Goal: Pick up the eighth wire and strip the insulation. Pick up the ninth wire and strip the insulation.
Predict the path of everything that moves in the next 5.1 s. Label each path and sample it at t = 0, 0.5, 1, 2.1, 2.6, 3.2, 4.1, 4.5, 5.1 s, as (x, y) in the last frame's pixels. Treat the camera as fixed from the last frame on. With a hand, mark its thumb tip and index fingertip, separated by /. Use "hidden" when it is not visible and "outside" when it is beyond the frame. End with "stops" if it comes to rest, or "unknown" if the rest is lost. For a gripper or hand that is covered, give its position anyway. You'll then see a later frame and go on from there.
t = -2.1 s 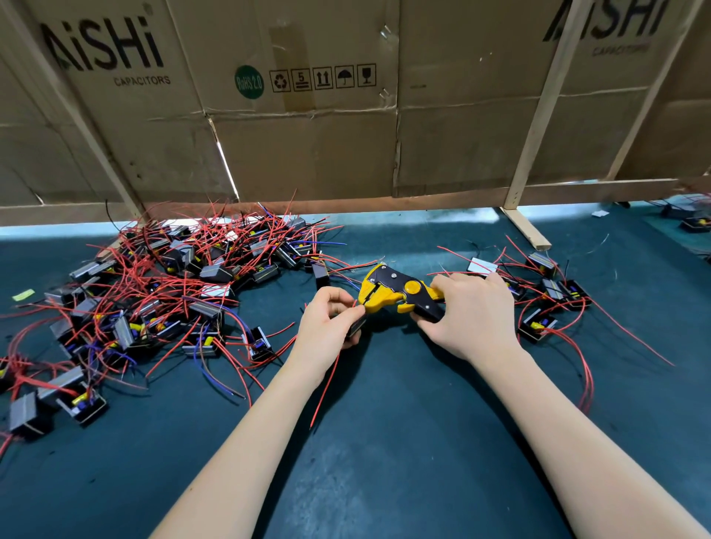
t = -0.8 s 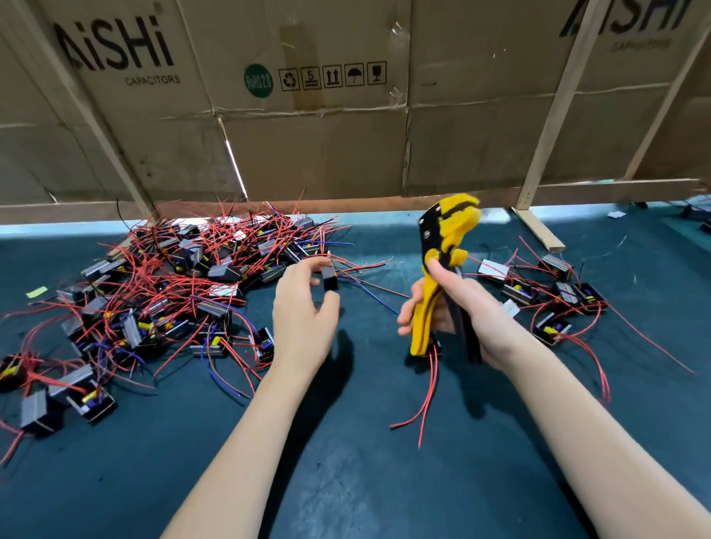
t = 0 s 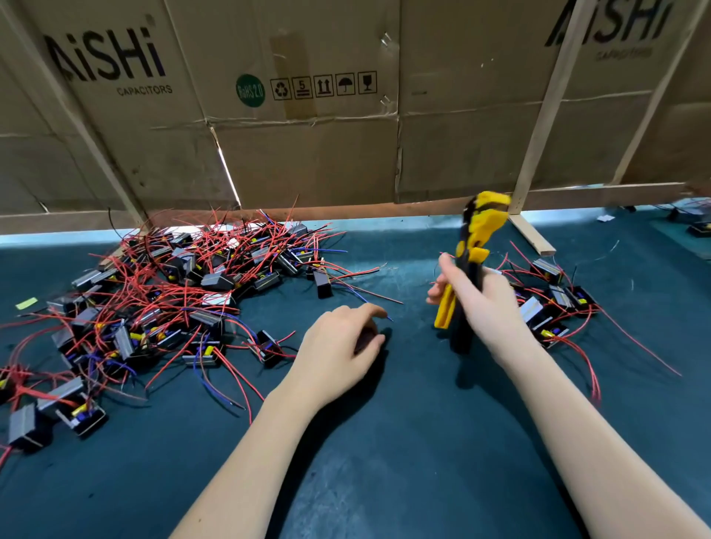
yellow and black wire stripper: (471, 258) (435, 265) (399, 279) (425, 275) (428, 275) (430, 276) (433, 276) (432, 279) (416, 287)
black capacitor module with red wires: (364, 336) (360, 333) (342, 334) (351, 325) (358, 341) (346, 326) (348, 322) stops
left hand: (377, 337)/(385, 312) (356, 348)/(370, 309) (352, 335)/(353, 334) (381, 327)/(365, 325) (385, 357)/(371, 343) (364, 332)/(364, 321) (371, 327)/(356, 307) (372, 323)/(355, 305) (375, 320)/(354, 304)
right hand: (438, 257)/(437, 287) (407, 296)/(409, 289) (391, 300)/(424, 316) (425, 295)/(468, 296) (429, 295)/(470, 298) (432, 294)/(473, 295) (438, 297)/(479, 289) (440, 300)/(483, 291) (425, 307)/(465, 298)

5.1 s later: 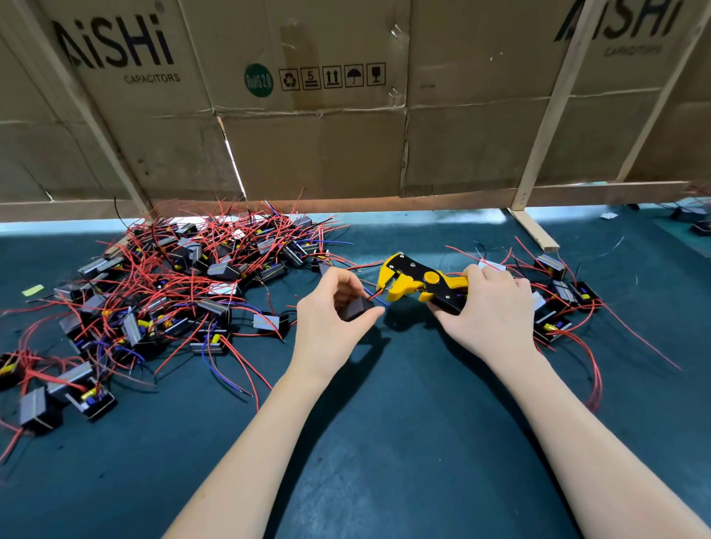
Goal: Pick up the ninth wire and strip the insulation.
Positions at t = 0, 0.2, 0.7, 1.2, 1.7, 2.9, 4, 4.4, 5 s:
left hand: (381, 311)/(360, 295) (382, 313)/(363, 297) (367, 310)/(371, 310) (370, 311)/(373, 315) (370, 311)/(375, 318) (367, 328)/(371, 327) (366, 312)/(367, 312) stops
right hand: (429, 300)/(469, 292) (428, 299)/(468, 292) (431, 300)/(470, 295) (432, 303)/(469, 291) (429, 310)/(461, 292) (437, 306)/(468, 290) (442, 307)/(471, 291) (431, 309)/(462, 293) (426, 303)/(462, 308)

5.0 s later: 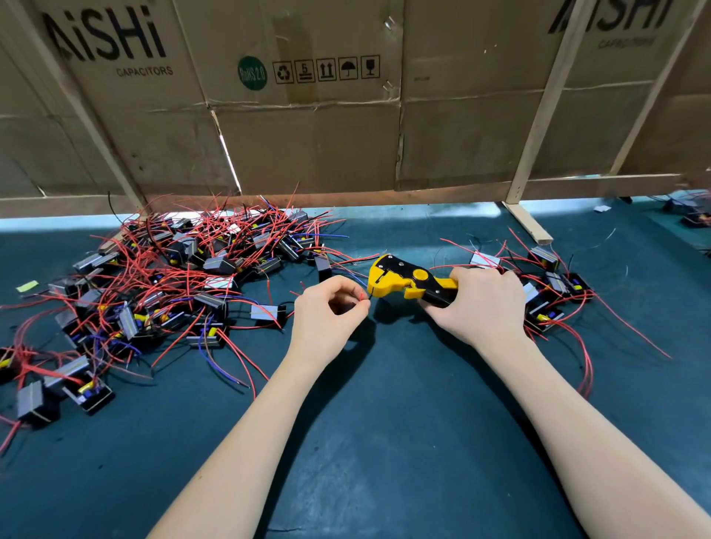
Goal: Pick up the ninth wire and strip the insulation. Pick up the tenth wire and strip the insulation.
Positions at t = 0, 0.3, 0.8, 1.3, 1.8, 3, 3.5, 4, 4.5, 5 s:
yellow and black wire stripper: (411, 279) (426, 263) (451, 243) (447, 248) (443, 252) (443, 253) (440, 252) (425, 264) (414, 272) (410, 273)
black capacitor module with red wires: (340, 307) (344, 309) (435, 286) (435, 286) (435, 286) (435, 286) (435, 286) hidden hidden hidden
black capacitor module with red and blue wires: (268, 315) (268, 315) (268, 315) (318, 314) (362, 314) (380, 333) (374, 331) (355, 327) (357, 336) (354, 338)
left hand: (363, 307)/(364, 306) (359, 304)/(361, 305) (319, 297)/(319, 273) (316, 301)/(334, 277) (359, 289)/(347, 302) (394, 348)/(401, 334) (373, 299)/(376, 296) (367, 293)/(390, 306) (369, 299)/(374, 328) (369, 308)/(370, 333)
right hand: (421, 295)/(457, 300) (433, 286)/(473, 271) (448, 267)/(490, 259) (448, 269)/(486, 261) (445, 275)/(481, 263) (446, 274)/(481, 263) (445, 275)/(479, 261) (438, 284)/(471, 269) (436, 288)/(465, 266) (427, 289)/(461, 285)

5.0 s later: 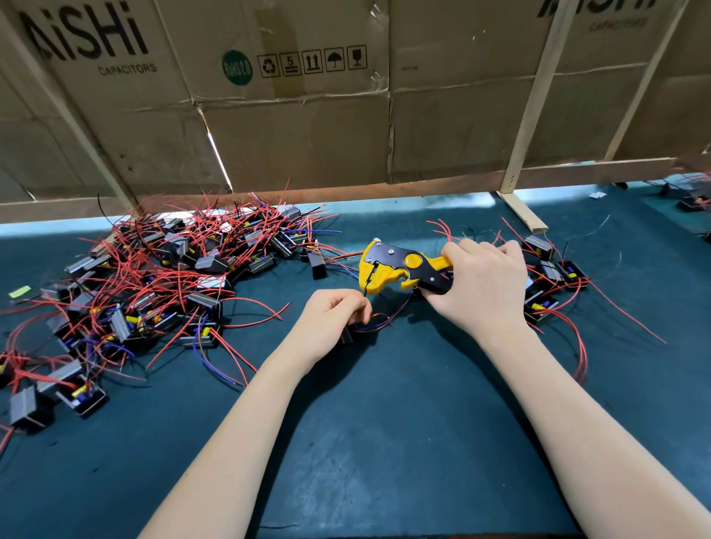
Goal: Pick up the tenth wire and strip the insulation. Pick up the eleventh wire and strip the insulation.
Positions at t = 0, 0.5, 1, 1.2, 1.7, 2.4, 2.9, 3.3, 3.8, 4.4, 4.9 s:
yellow and black wire stripper: (403, 266) (413, 258) (414, 261) (417, 260) (406, 264) (404, 265) (433, 240) (432, 243) stops
black capacitor module with red and blue wires: (347, 333) (345, 320) (338, 317) (346, 313) (346, 319) (347, 319) (414, 295) stops
left hand: (361, 302)/(363, 327) (366, 314)/(368, 304) (361, 304)/(358, 307) (364, 292)/(362, 297) (358, 296)/(353, 308) (358, 296)/(353, 307) (376, 302)/(379, 269) (261, 283)/(232, 254) (266, 268)/(278, 262) (233, 296)/(231, 285) (229, 303)/(192, 265)
right hand: (420, 282)/(454, 277) (423, 277)/(460, 258) (427, 280)/(462, 262) (425, 281)/(461, 264) (418, 284)/(454, 271) (414, 281)/(449, 285) (436, 262)/(476, 250) stops

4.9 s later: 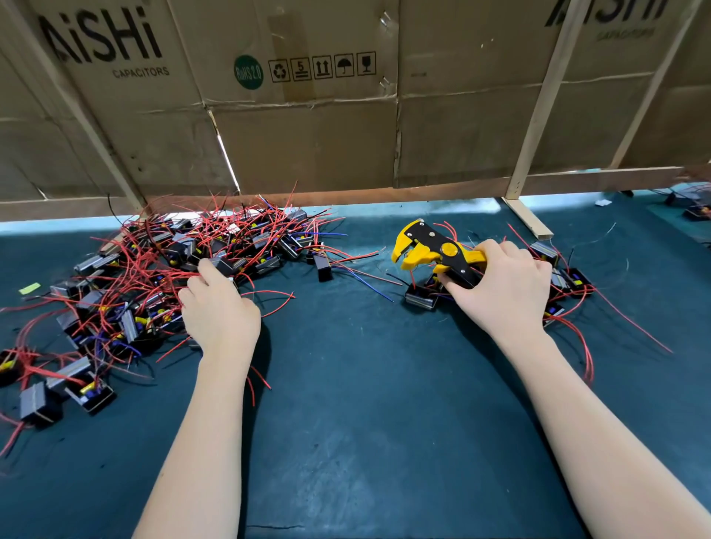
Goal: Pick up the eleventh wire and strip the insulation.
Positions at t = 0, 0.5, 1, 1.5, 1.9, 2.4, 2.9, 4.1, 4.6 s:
yellow and black wire stripper: (439, 251) (438, 252) (435, 256) (432, 259) (429, 261) (430, 261) (431, 260) (425, 261) (435, 253)
black capacitor module with red and blue wires: hidden hidden (352, 312) (340, 310) (333, 307) (359, 309) (363, 310) (364, 327) (366, 332)
left hand: (236, 303)/(200, 265) (243, 306)/(229, 259) (353, 316)/(362, 301) (337, 297)/(344, 286) (351, 296)/(341, 304) (350, 302)/(354, 298) (359, 295)/(335, 287) (369, 303)/(367, 318) (367, 295)/(352, 294)
right hand: (442, 273)/(480, 261) (442, 273)/(478, 260) (440, 276)/(474, 261) (437, 279)/(472, 268) (435, 282)/(468, 271) (436, 281)/(469, 270) (436, 281)/(469, 271) (433, 282)/(469, 275) (442, 274)/(481, 260)

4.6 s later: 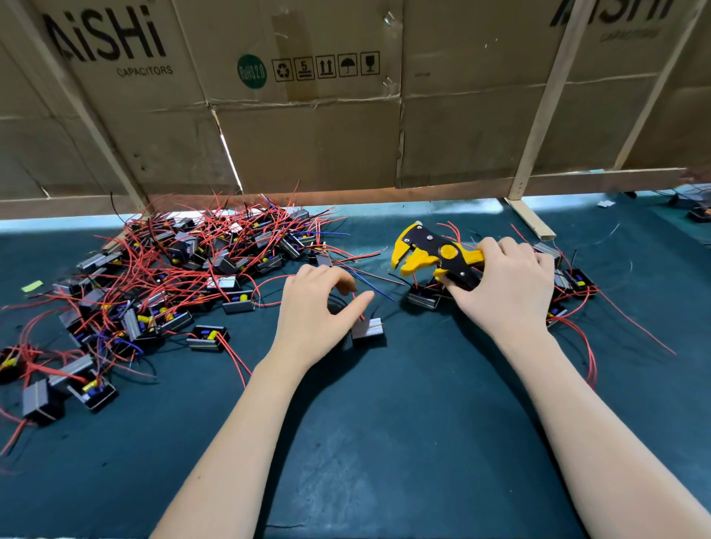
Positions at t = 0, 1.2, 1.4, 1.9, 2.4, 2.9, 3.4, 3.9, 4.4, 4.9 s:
yellow and black wire stripper: (438, 253) (439, 255) (442, 256) (440, 255) (436, 259) (432, 259) (452, 242) (445, 246) (449, 260) (478, 217)
black capacitor module with red and blue wires: (368, 331) (363, 338) (363, 337) (363, 337) (362, 338) (358, 340) (451, 318) (451, 318) hidden hidden
black capacitor module with red wires: (238, 302) (238, 302) (238, 302) (238, 302) (238, 302) (238, 302) (238, 302) (290, 309) (343, 315) (347, 322)
left hand: (370, 295)/(354, 294) (376, 303)/(377, 318) (378, 301)/(379, 315) (375, 303)/(375, 318) (374, 304)/(373, 321) (371, 306)/(369, 320) (390, 306)/(394, 268) (250, 309)/(245, 291) (360, 328)/(365, 313) (322, 274)/(304, 308)
right hand: (444, 274)/(484, 260) (445, 275)/(486, 263) (449, 278)/(487, 262) (445, 276)/(482, 266) (440, 280)/(479, 282) (439, 280)/(475, 282) (453, 264)/(493, 255) (439, 270)/(474, 261) (455, 283)/(491, 265) (465, 241)/(502, 237)

